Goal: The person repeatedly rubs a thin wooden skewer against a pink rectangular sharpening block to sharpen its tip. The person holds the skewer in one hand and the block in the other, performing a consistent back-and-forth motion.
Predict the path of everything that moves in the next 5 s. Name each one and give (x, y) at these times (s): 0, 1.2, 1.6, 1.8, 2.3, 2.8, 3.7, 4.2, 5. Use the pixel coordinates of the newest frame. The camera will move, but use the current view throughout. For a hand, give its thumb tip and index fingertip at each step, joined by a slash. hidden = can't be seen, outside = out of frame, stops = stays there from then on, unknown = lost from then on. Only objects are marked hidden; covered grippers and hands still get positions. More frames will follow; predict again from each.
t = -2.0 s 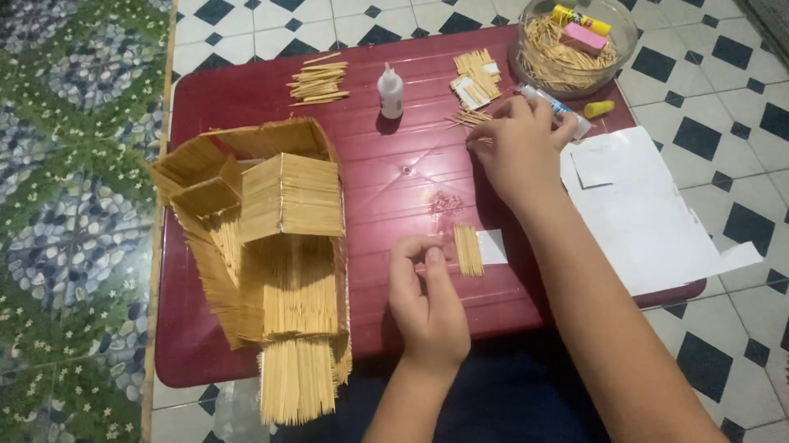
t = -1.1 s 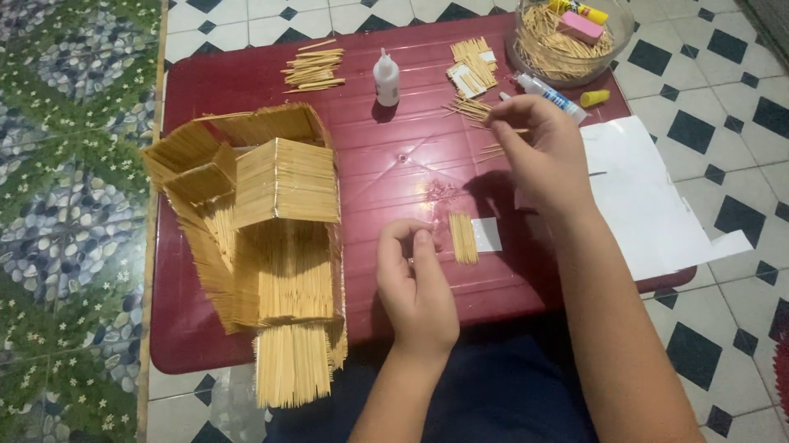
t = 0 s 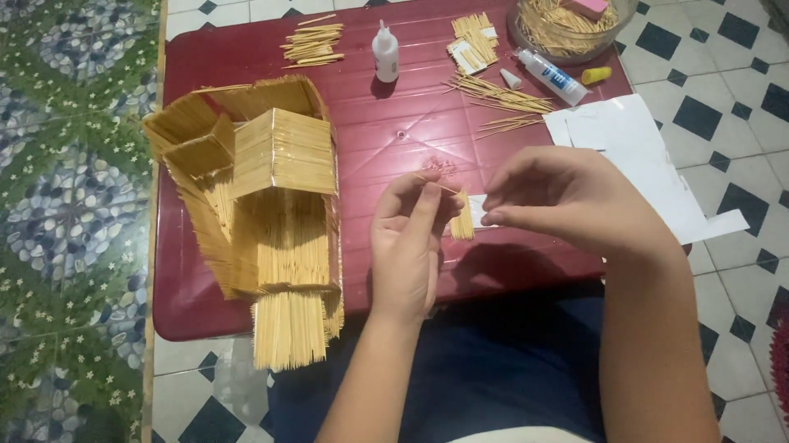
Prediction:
pink sharpening block: hidden hidden hidden hidden (527, 174) (449, 194) (464, 176) (439, 180) (486, 178)
left hand: (435, 190)/(433, 178) (442, 199)/(434, 186) (448, 199)/(446, 181) (433, 199)/(434, 187) (447, 194)/(449, 173) (448, 198)/(463, 191) (422, 202)/(436, 194) (418, 199)/(430, 193) (427, 204)/(441, 197)
right hand: (493, 221)/(488, 199) (481, 204)/(479, 204) (463, 225)/(467, 235) (500, 189)/(505, 191) (542, 181)/(529, 166) (471, 212)/(459, 178) (490, 197)/(469, 178) (470, 205)/(448, 186) (502, 198)/(487, 175)

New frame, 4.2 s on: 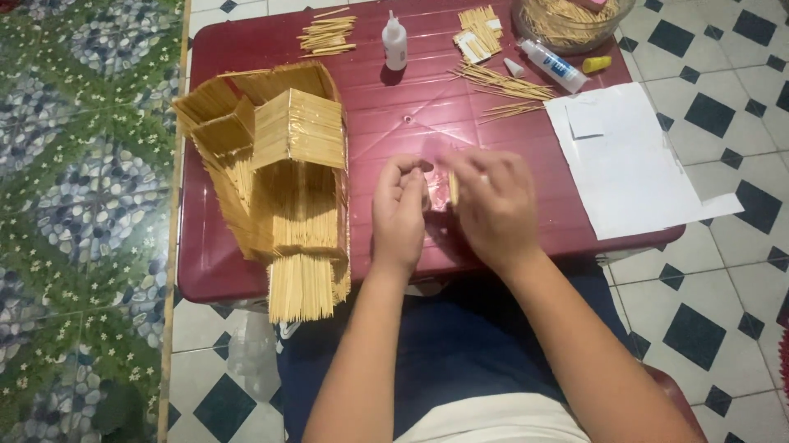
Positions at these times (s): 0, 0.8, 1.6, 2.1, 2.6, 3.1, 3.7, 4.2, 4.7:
thin wooden skewer: hidden hidden (461, 284) (454, 267) (449, 247) (446, 228) (442, 206) hidden hidden
pink sharpening block: (436, 153) (477, 147) (445, 295) (446, 285) (489, 218) (448, 213) (487, 185) (451, 202) (449, 207)
left hand: (417, 171)/(429, 166) (426, 175)/(438, 170) (457, 302)/(457, 293) (447, 278)/(451, 286) (445, 258)/(451, 255) (435, 222)/(454, 205) (431, 211)/(450, 212) (434, 213)/(455, 209) (438, 213)/(456, 207)
right hand: (464, 176)/(444, 157) (492, 167)/(477, 143) (476, 310)/(459, 290) (482, 289)/(458, 278) (512, 239)/(507, 215) (469, 221)/(456, 206) (500, 206)/(498, 184) (477, 218)/(459, 205) (473, 222)/(459, 208)

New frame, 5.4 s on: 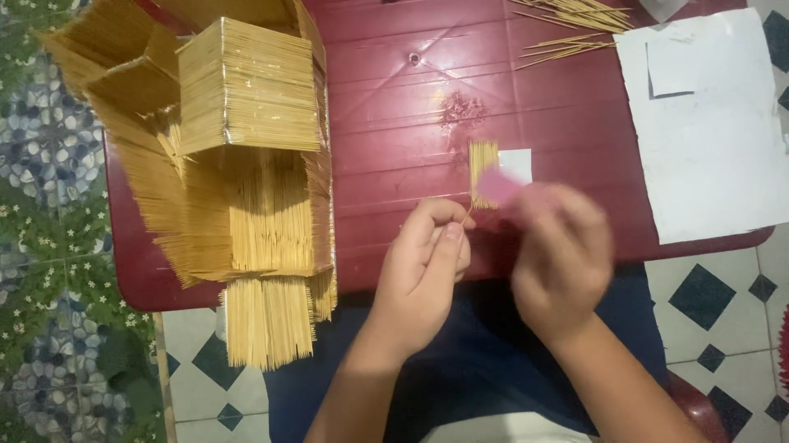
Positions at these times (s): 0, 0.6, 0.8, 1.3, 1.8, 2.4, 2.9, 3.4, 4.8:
pink sharpening block: (504, 190) (501, 189) (473, 206) (477, 213) (496, 213) (475, 213) (478, 223) (514, 210) (489, 219)
left hand: (451, 226)/(478, 225) (452, 227)/(479, 225) (452, 227)/(479, 217) (456, 231)/(480, 220) (457, 230)/(478, 220) (455, 227)/(484, 219) (464, 232)/(489, 226) (460, 230)/(470, 218) (462, 224)/(459, 220)
right hand: (540, 221)/(520, 195) (544, 219)/(521, 199) (514, 221)/(486, 209) (509, 226)/(483, 220) (533, 236)/(517, 219) (511, 230)/(481, 217) (502, 233)/(483, 233) (524, 225)/(512, 202) (520, 248)/(495, 219)

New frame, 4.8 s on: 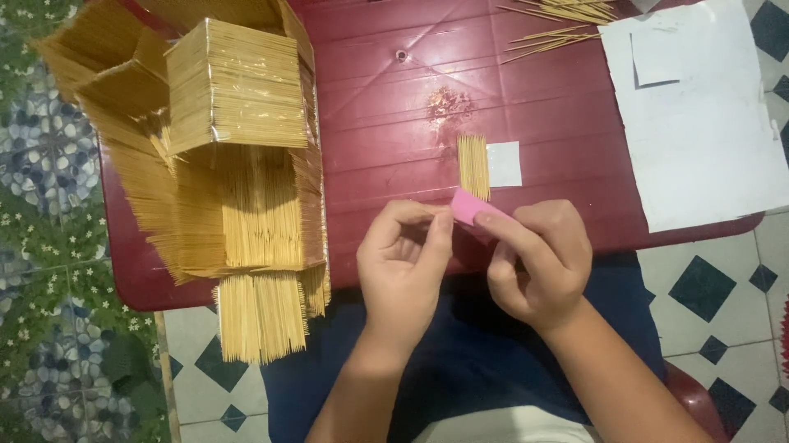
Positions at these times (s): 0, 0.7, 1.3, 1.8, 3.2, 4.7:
pink sharpening block: (476, 210) (461, 213) (459, 208) (504, 185) (495, 175) (465, 206)
left hand: (449, 216)/(446, 212) (441, 217)/(471, 210) (442, 224)/(470, 207) (439, 221)/(465, 214) stops
right hand: (507, 238)/(481, 210) (507, 226)/(479, 210) (497, 223)/(483, 204) (541, 215)/(522, 185) (534, 204)/(514, 184) (505, 218)/(477, 213)

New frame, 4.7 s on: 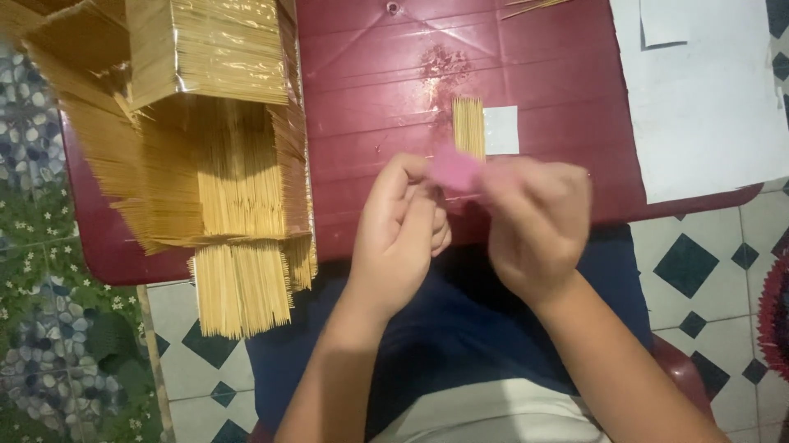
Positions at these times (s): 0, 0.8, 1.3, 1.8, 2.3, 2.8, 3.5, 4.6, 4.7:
thin wooden skewer: hidden (437, 172) (441, 172) (442, 171) (443, 169) (439, 165) (424, 166) (443, 156) (444, 155)
pink sharpening block: (460, 170) (501, 136) (481, 135) (455, 172) (491, 146) (513, 136) (499, 138) (455, 154) (484, 124)
left hand: (430, 188)/(455, 182) (429, 185)/(453, 181) (434, 186)/(454, 182) (438, 188)/(456, 174) (437, 182)/(453, 173) (424, 177)/(453, 172) (431, 179)/(432, 172) (439, 179)/(414, 188) (442, 173)/(414, 192)
right hand: (502, 183)/(473, 177) (545, 171)/(521, 140) (522, 171)/(493, 144) (501, 183)/(459, 174) (540, 179)/(504, 155) (538, 179)/(506, 155) (533, 169)/(529, 141) (495, 182)/(481, 162) (522, 168)/(511, 135)

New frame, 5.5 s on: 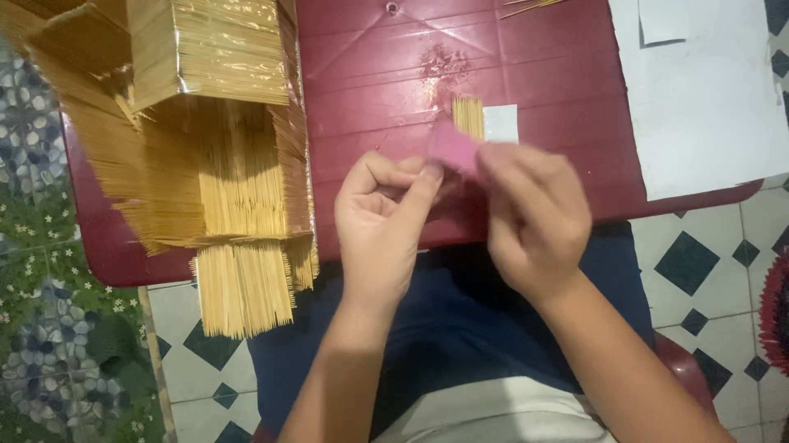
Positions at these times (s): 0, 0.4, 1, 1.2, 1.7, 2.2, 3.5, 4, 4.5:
thin wooden skewer: (446, 155) (445, 155) (448, 158) (448, 161) (449, 163) (452, 163) (473, 175) (484, 124) hidden
pink sharpening block: (456, 149) (509, 119) (512, 119) (483, 124) (466, 139) (591, 83) (596, 70) stops
left hand: (435, 170)/(411, 191) (440, 175)/(419, 194) (446, 174)/(425, 196) (448, 176)/(427, 198) (448, 176)/(425, 193) (454, 178)/(433, 194) (470, 186)/(476, 185) (415, 160)/(425, 144) (398, 169)/(405, 155)
right hand: (504, 179)/(483, 156) (532, 164)/(524, 137) (548, 172)/(540, 132) (519, 162)/(508, 133) (507, 178)/(496, 148) (582, 115)/(590, 94) (455, 200)/(500, 119) (541, 145)/(553, 98) (461, 134)/(463, 124)

